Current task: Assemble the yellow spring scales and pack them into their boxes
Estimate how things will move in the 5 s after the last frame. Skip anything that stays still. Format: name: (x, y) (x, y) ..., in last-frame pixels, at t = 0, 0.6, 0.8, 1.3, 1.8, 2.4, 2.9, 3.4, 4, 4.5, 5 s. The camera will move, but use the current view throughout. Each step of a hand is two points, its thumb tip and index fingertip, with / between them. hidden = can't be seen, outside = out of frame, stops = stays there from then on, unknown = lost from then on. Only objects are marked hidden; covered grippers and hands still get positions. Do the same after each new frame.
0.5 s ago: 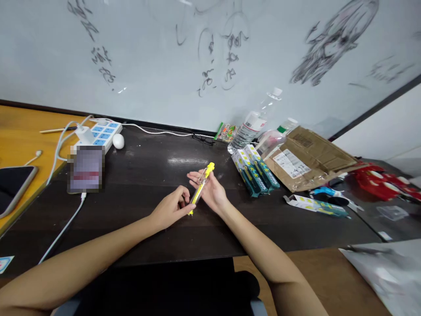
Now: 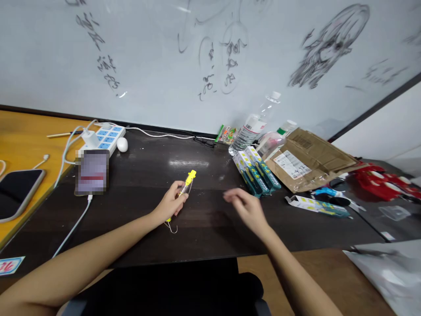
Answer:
yellow spring scale: (183, 192) (185, 189) (184, 188) (185, 188) (183, 188) (182, 188) (181, 187) (182, 185) (183, 187) (172, 204) (175, 205)
long teal and white scale box: (318, 206) (308, 206) (292, 211) (215, 201) (213, 199) (216, 196) (216, 198) (219, 197) (226, 192) (222, 193) (220, 198)
left hand: (202, 188)/(199, 183) (202, 191)/(200, 184) (202, 190)/(198, 185) (194, 187)/(195, 185) (192, 185)/(195, 184) (201, 187)/(203, 176) (203, 191)/(199, 181) (203, 190)/(200, 179) (194, 183)/(195, 181) (196, 188)/(192, 202) (194, 192)/(193, 195)
right hand: (245, 192)/(239, 188) (317, 201)/(313, 197) (299, 207)/(298, 201) (207, 193)/(203, 183) (204, 189)/(205, 182) (211, 185)/(208, 175) (206, 194)/(203, 178) (206, 195)/(205, 182) (211, 187)/(211, 178) (204, 195)/(203, 186) (202, 198)/(200, 190)

